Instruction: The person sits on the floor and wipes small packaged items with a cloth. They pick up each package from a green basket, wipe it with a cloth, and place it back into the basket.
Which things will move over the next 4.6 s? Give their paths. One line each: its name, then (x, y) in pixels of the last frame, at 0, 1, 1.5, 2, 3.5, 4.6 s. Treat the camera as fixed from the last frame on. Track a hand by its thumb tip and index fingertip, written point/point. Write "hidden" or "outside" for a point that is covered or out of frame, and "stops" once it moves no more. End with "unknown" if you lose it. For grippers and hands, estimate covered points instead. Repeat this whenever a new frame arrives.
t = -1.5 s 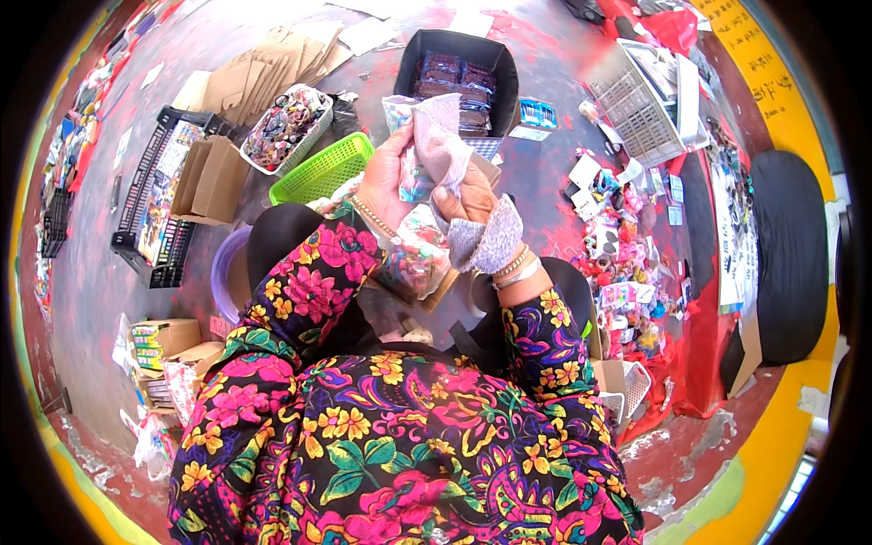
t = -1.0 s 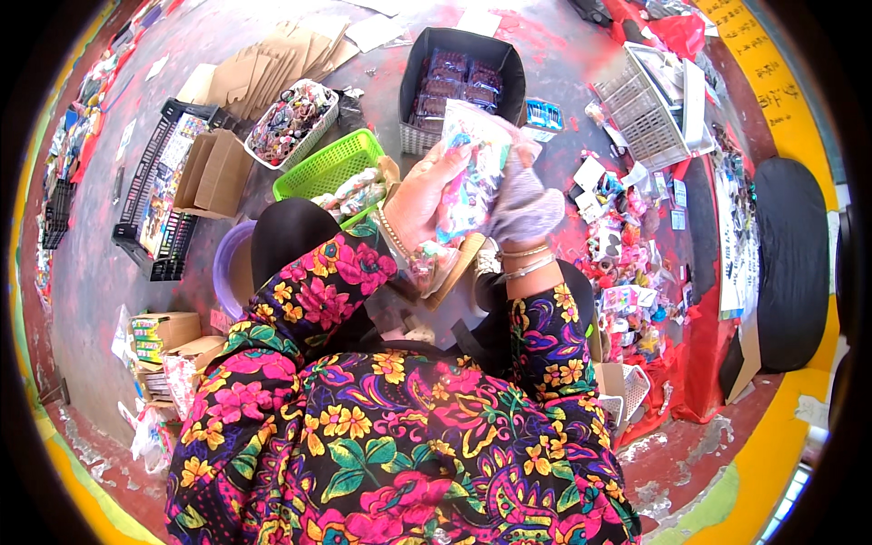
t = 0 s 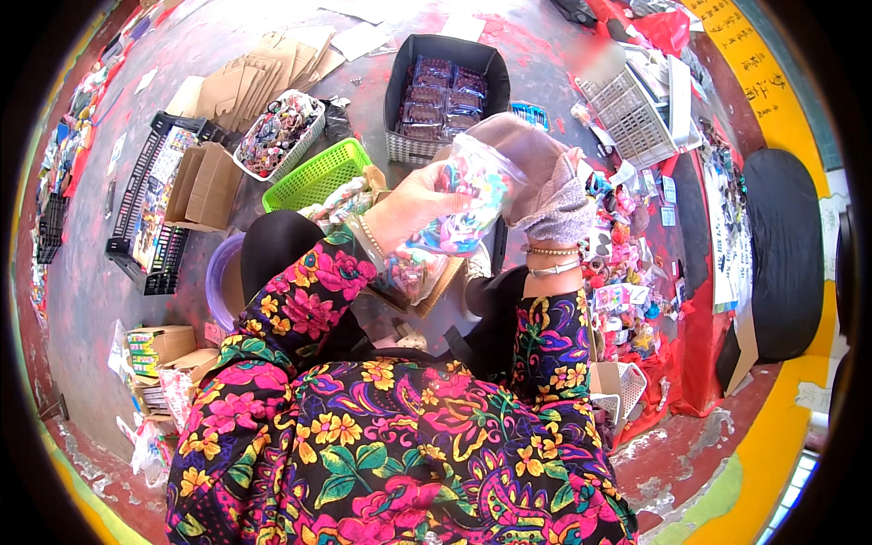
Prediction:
lavender cloth: (548, 184) (549, 196) (511, 212) (493, 213) (477, 208) (421, 217)
clear bag of blue and pink items: (471, 195) (464, 191) (457, 188) (434, 150) (253, 106) (315, 216)
left hand: (471, 200)/(480, 181) (461, 191)/(474, 170) (465, 182)/(468, 154) (424, 140)/(431, 126) (240, 92)/(254, 74) (316, 224)/(317, 210)
right hand: (553, 148)/(520, 140) (563, 145)/(516, 141) (503, 152)/(483, 154) (480, 155)/(465, 161) (463, 186)/(450, 172) (402, 231)/(395, 214)

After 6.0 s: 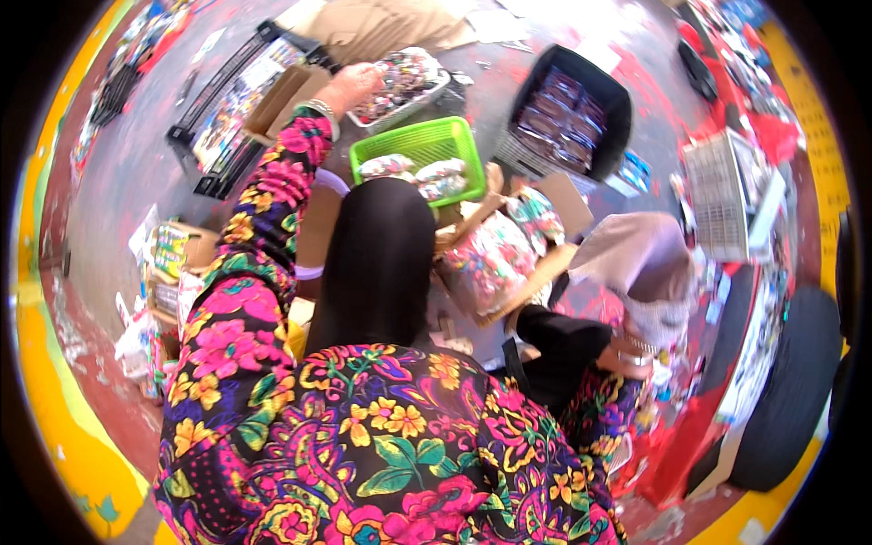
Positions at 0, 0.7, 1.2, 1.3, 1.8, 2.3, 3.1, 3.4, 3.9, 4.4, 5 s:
lavender cloth: (640, 270) (638, 258) (646, 262) (652, 259) (568, 211) (561, 257) (591, 247) (595, 250) (590, 272) (625, 243) (589, 249)
clear bag of pastel items with oval label: (488, 262) (495, 247) (533, 246) (554, 228) (552, 239) (552, 264) (553, 266) (570, 270) (579, 271) (572, 258) (555, 263)
left hand: (382, 68)/(387, 76) (468, 261)/(507, 246) (517, 239)/(536, 206) (533, 192)/(553, 186) (548, 156)/(581, 175) (571, 220)/(585, 226) (558, 215)/(573, 230) (568, 251)/(572, 243) (563, 280)/(577, 241) (546, 266)/(563, 221) (537, 274)/(556, 237)
right hand: (610, 239)/(615, 222) (665, 242)/(648, 223) (648, 240)/(656, 225) (636, 234)/(662, 228) (543, 232)/(555, 197) (617, 212)/(592, 195) (601, 219)/(589, 220) (608, 218)/(610, 244) (635, 219)/(613, 235) (673, 240)/(648, 219) (578, 233)/(587, 233)

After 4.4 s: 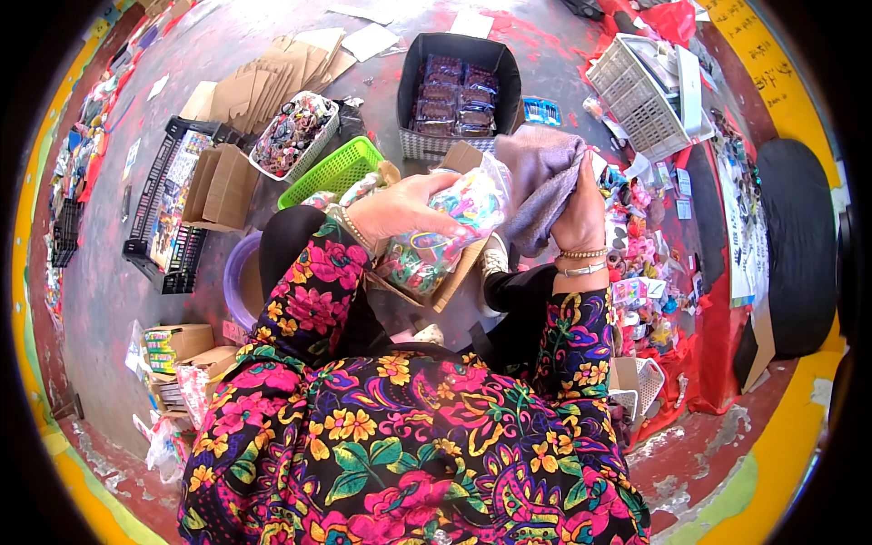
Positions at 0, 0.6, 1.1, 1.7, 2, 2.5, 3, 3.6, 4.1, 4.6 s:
lavender cloth: (541, 180) (500, 200) (539, 208) (526, 188) (514, 173) (540, 169) (442, 155) (427, 173) (518, 180) (535, 214)
clear bag of pastel items with oval label: (463, 211) (448, 223) (460, 215) (450, 165) (456, 183) (460, 188) (438, 206) (417, 167) (407, 157) (419, 160)
left hand: (458, 234)/(467, 186) (452, 245)/(466, 205) (451, 229)/(466, 192) (430, 183)/(448, 143) (447, 195)/(460, 158) (460, 190)/(473, 166) (435, 156)/(461, 150) (383, 140)/(411, 153) (371, 130)/(413, 128) (383, 129)/(414, 129)
right hand: (590, 152)/(554, 145) (481, 190)/(493, 186) (596, 154)/(575, 153) (566, 167)/(547, 132) (513, 163)/(519, 135) (571, 152)/(562, 136) (451, 186)/(449, 155) (417, 231)/(400, 216) (570, 153)/(555, 125) (553, 189)/(544, 177)

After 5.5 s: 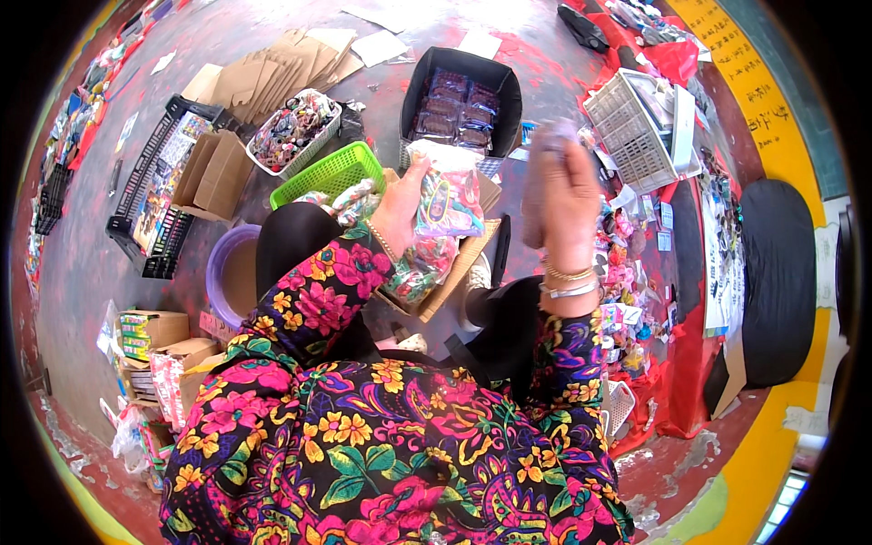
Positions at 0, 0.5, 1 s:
lavender cloth: (542, 177) (424, 198) (446, 224)
clear bag of pastel items with oval label: (447, 191) (452, 149) (460, 176)
left hand: (429, 154)/(455, 165) (436, 172)/(458, 173) (443, 194)/(461, 192)
right hand: (542, 164)/(545, 146) (484, 208)/(488, 188) (498, 195)/(495, 189)

